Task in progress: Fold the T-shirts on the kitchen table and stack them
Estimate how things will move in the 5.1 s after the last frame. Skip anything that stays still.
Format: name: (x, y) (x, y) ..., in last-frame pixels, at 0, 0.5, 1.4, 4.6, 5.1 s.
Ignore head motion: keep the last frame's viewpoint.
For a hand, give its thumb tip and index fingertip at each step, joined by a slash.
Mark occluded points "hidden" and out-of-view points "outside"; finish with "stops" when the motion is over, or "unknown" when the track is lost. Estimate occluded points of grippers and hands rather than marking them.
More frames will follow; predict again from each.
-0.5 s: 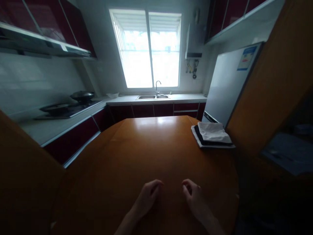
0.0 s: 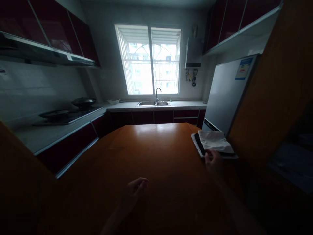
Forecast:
light grey-white T-shirt: (214, 141) (211, 139) (160, 215) (102, 163) (104, 164)
black T-shirt with yellow print: (200, 144) (200, 144) (200, 144) (200, 144) (213, 141)
left hand: (147, 181)/(149, 184) (141, 180)/(143, 183) (159, 200)/(156, 192) (112, 165)/(110, 160) (127, 164)/(129, 159)
right hand: (206, 153)/(204, 150) (218, 143)/(217, 145) (161, 196)/(161, 201) (192, 170)/(188, 168) (204, 145)/(203, 145)

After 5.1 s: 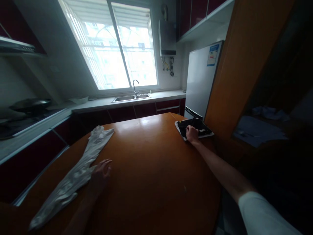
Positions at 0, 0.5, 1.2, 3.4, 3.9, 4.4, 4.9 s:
black T-shirt with yellow print: (193, 125) (143, 177) (138, 171) (74, 107) (89, 158) (86, 157) (83, 164)
plain black T-shirt: hidden (195, 130) (195, 130) (195, 130) (195, 130) (195, 127) (189, 139)
left hand: (110, 166)/(112, 161) (123, 169)/(126, 164) (111, 168)/(113, 162) (62, 111)/(66, 111) (90, 180)/(85, 171) (94, 165)/(92, 164) (128, 164)/(131, 161)
right hand: (186, 130)/(184, 131) (161, 156)/(158, 156) (170, 168)/(168, 165) (169, 149)/(168, 147) (169, 149)/(167, 149) (187, 136)/(186, 134) (175, 144)/(176, 146)

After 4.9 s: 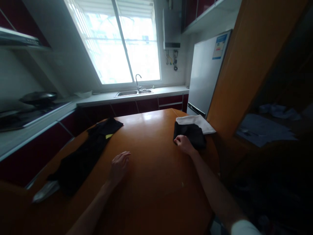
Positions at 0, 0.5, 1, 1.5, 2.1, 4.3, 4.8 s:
plain black T-shirt: (190, 135) (167, 178) (166, 178) (165, 190) (147, 152) (85, 152) (84, 149)
left hand: (128, 157)/(131, 154) (132, 159)/(135, 159) (138, 164)/(141, 160) (146, 175)/(148, 175) (104, 160)/(105, 157) (79, 155)/(79, 153) (90, 161)/(86, 158)
right hand: (175, 139)/(176, 141) (162, 159)/(163, 156) (160, 157)/(157, 159) (153, 184)/(148, 186) (173, 140)/(174, 143) (178, 139)/(177, 137) (173, 143)/(173, 141)

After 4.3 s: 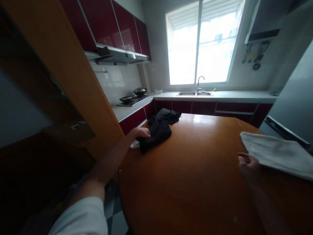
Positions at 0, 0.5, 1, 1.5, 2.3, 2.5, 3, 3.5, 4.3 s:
white T-shirt: (279, 154) (279, 154) (279, 154) (280, 151) (199, 158) (197, 165) (200, 180) (198, 183) (195, 192)
left hand: (153, 130)/(153, 128) (155, 137)/(153, 133) (156, 136)/(154, 132) (180, 148)/(183, 144) (178, 151)/(179, 143) (175, 151)/(178, 148) (176, 164)/(174, 168) (166, 168)/(172, 162) (174, 229)/outside
right hand: (240, 157)/(239, 154) (231, 157)/(230, 155) (239, 155)/(237, 152) (267, 159)/(262, 158) (219, 165)/(220, 164) (213, 165)/(215, 169) (218, 170)/(216, 166) (237, 191)/(244, 198) (195, 185)/(195, 186)

